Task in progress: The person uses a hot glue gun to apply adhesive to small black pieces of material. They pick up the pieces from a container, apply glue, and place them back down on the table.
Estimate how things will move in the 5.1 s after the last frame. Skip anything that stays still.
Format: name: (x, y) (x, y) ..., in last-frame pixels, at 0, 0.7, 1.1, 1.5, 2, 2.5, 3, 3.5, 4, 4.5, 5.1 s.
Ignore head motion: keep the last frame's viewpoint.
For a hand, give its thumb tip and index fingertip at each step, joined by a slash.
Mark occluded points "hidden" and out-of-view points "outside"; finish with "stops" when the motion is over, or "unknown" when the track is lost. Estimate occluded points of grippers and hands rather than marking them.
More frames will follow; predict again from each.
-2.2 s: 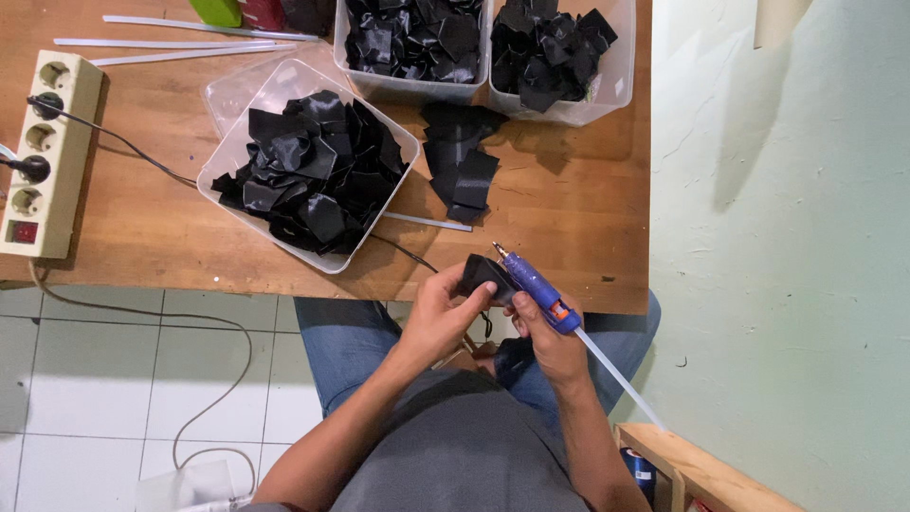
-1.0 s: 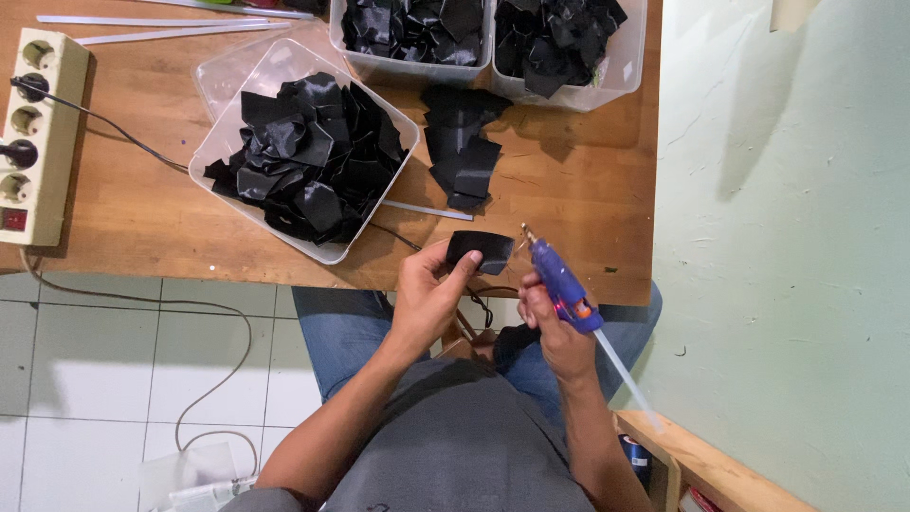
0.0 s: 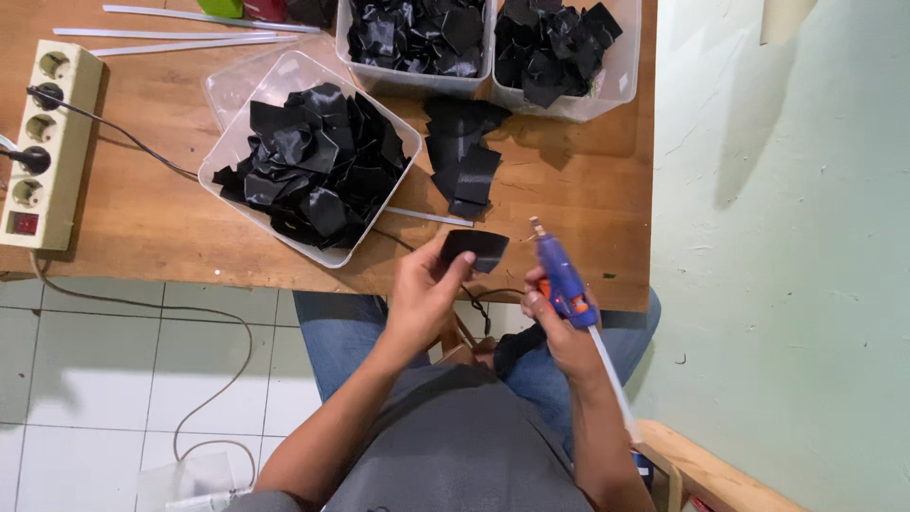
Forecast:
blue hot glue gun: (563, 277) (574, 285) (574, 285) (569, 276) (579, 272) (552, 301) (554, 290) (559, 295) (559, 275) (570, 277) (598, 243)
black fabric piece: (475, 250) (508, 274) (515, 281) (503, 279) (511, 271) (493, 251) (489, 256) (506, 261) (507, 277) hidden hidden
left hand: (472, 255)/(475, 259) (513, 287)/(512, 291) (519, 308)/(518, 295) (531, 300)/(527, 298) (508, 283)/(502, 273) (481, 261)/(487, 247) (472, 262)/(481, 251) (497, 279)/(504, 267) (517, 303)/(519, 278) (360, 218)/(393, 186) (482, 282)/(471, 290)
right hand: (529, 292)/(529, 278) (527, 286)/(532, 283) (532, 285)/(538, 283) (528, 284)/(531, 279) (536, 277)/(535, 273) (539, 305)/(539, 314) (541, 290)/(535, 290) (512, 287)/(521, 284) (506, 291)/(521, 272) (531, 282)/(524, 277) (560, 247)/(552, 239)

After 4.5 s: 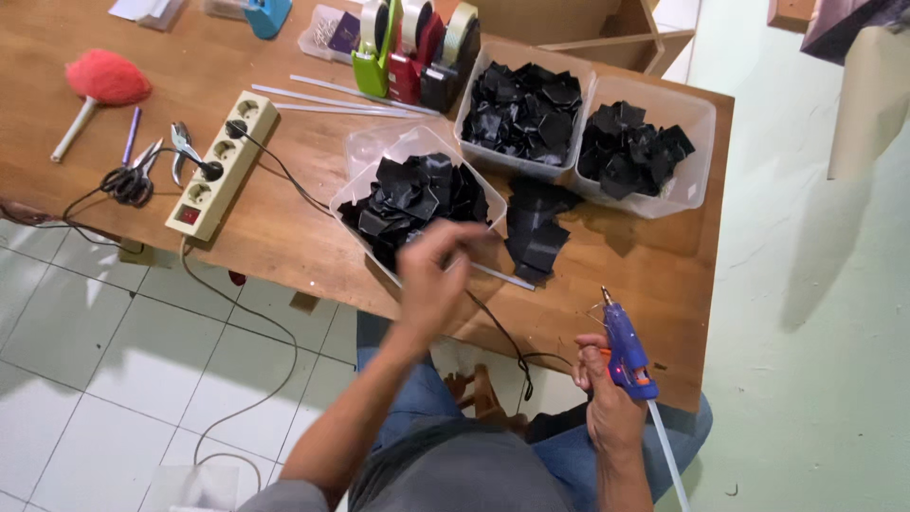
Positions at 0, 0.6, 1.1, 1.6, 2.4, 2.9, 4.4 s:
blue hot glue gun: (626, 348) (656, 326) (646, 322) (646, 317) (650, 324) (654, 329) (642, 324)
black fabric piece: hidden hidden (551, 238) (556, 230) (571, 249) (576, 249) (562, 307)
left hand: (457, 255)/(491, 235) (544, 333)/(532, 340) (541, 268)/(548, 244) (548, 247)/(544, 247) (551, 250)/(547, 258) (550, 270)/(566, 241) (539, 298)/(548, 293)
right hand: (588, 346)/(582, 341) (618, 323)/(611, 314) (616, 320)/(603, 315) (617, 314)/(603, 313) (625, 323)/(606, 321) (627, 327)/(610, 324) (606, 323)/(603, 313)

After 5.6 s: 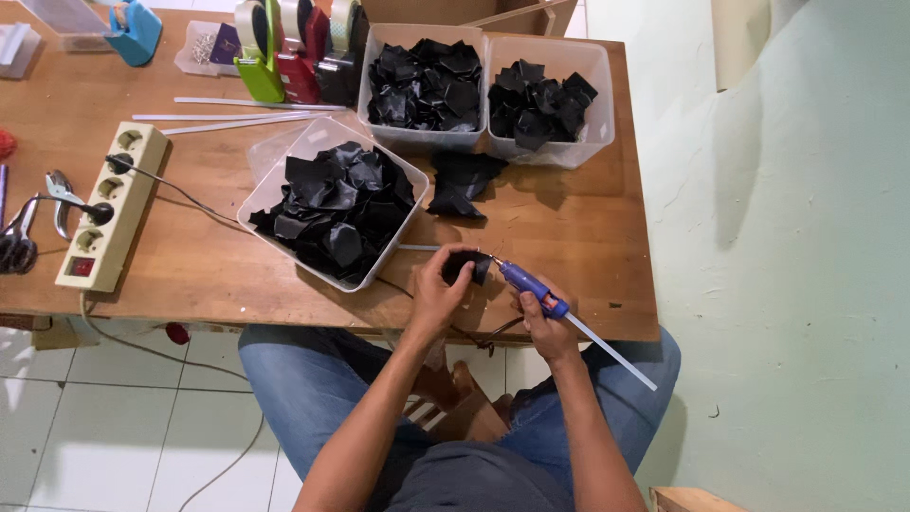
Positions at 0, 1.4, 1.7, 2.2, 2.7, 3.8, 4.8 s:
blue hot glue gun: (532, 289) (544, 334) (537, 350) (540, 360) (537, 361) (525, 354) (530, 355)
black fabric piece: (468, 267) (482, 343) (484, 363) (482, 372) (478, 367) (470, 369) (480, 392)
left hand: (471, 265)/(474, 251) (501, 353)/(495, 339) (482, 353)/(488, 358) (481, 349)/(492, 371) (495, 362)/(495, 360) (486, 369)/(483, 366) (485, 368)/(493, 362)
right hand: (520, 288)/(515, 304) (506, 344)/(509, 334) (501, 356)/(497, 342) (505, 359)/(496, 351) (508, 362)/(498, 355) (493, 362)/(495, 361) (498, 359)/(502, 360)

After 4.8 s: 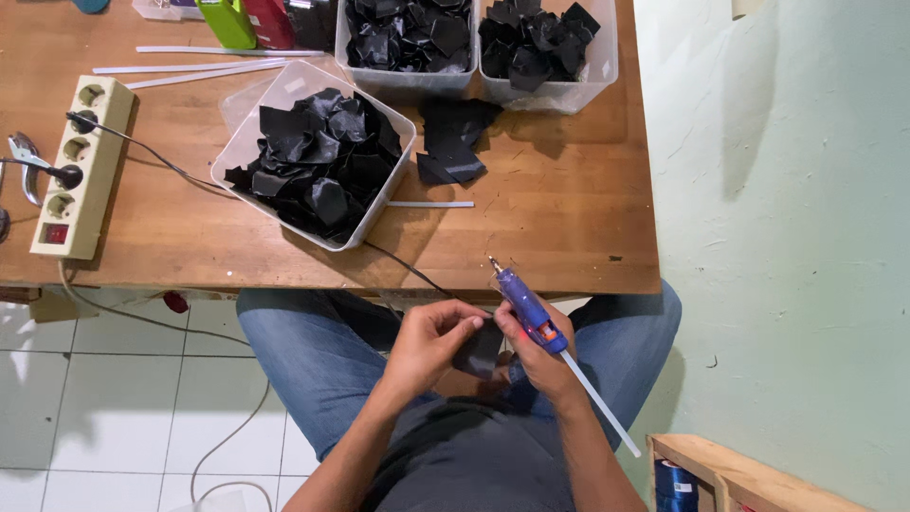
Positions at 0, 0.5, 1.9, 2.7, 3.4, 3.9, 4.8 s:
blue hot glue gun: (529, 309) (540, 329) (534, 322) (539, 323) (543, 310) (529, 316) (544, 306)
black fabric piece: (478, 347) (454, 307) (486, 353) (488, 347) (483, 324) (471, 320) (497, 299)
left hand: (483, 323)/(491, 317) (444, 288)/(455, 277) (483, 324)/(494, 333) (488, 323)/(496, 325) (470, 307)/(480, 305) (464, 293)/(467, 303) (492, 315)/(494, 306)
right hand: (496, 313)/(500, 314) (526, 334)/(518, 330) (498, 319)/(495, 314) (497, 331)/(499, 311) (502, 328)/(506, 316) (493, 333)/(501, 312) (508, 312)/(518, 340)

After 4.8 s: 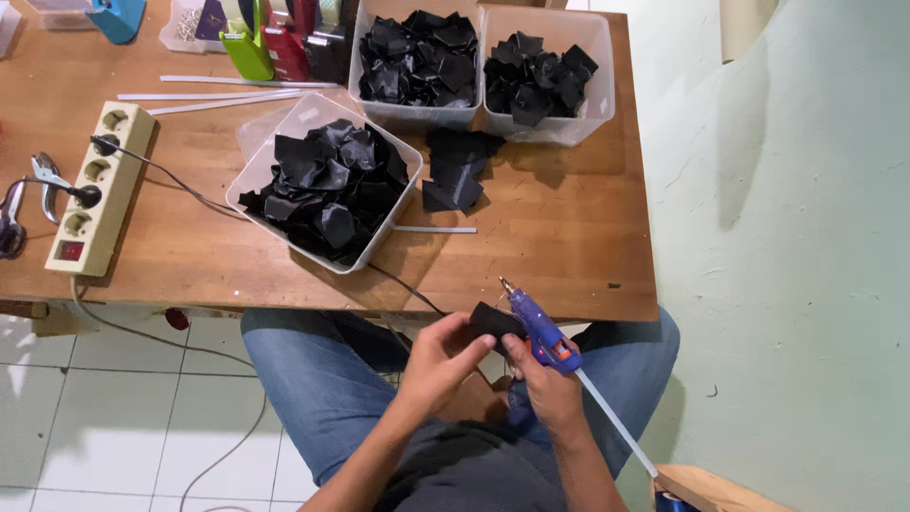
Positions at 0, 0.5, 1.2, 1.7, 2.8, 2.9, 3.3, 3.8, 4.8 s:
blue hot glue gun: (542, 330) (533, 362) (557, 344) (549, 341) (550, 333) (555, 331) (556, 332) (531, 357) (551, 353)
black fabric piece: (496, 323) (460, 301) (472, 304) (492, 329) (490, 332) (495, 328) (493, 324) (473, 301) (493, 322)
left hand: (491, 338)/(493, 329) (458, 311)/(459, 315) (468, 318)/(473, 324) (494, 344)/(495, 346) (503, 349)/(499, 347) (503, 355)/(500, 342) (492, 337)/(487, 330) (466, 320)/(468, 303) (493, 343)/(499, 329)
right hand: (507, 336)/(516, 363) (528, 378)/(518, 365) (518, 348)/(521, 328) (509, 339)/(515, 339) (512, 338)/(514, 336) (517, 335)/(519, 334) (520, 334)/(516, 328) (519, 363)/(523, 364) (502, 346)/(514, 342)

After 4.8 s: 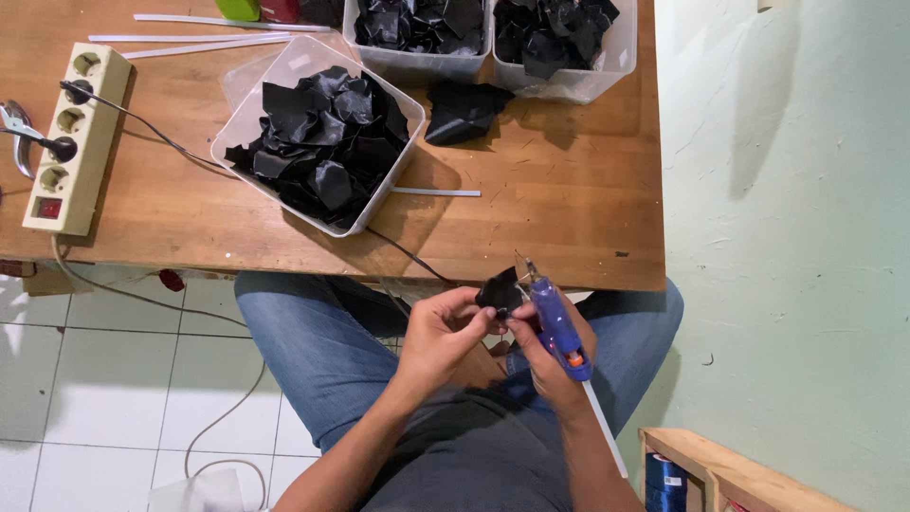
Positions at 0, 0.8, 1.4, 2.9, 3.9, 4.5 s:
blue hot glue gun: (559, 326) (552, 312) (562, 299) (558, 294) (611, 206) (608, 208)
left hand: (498, 314)/(505, 300) (492, 317)/(491, 315) (355, 177)/(321, 93) (339, 133)/(337, 73) (492, 248)/(481, 210) (471, 143)/(476, 91)
right hand: (508, 317)/(520, 314) (503, 315)/(516, 319) (528, 300)/(522, 302) (528, 299)/(522, 300) (592, 206)/(571, 203) (588, 207)/(568, 204)

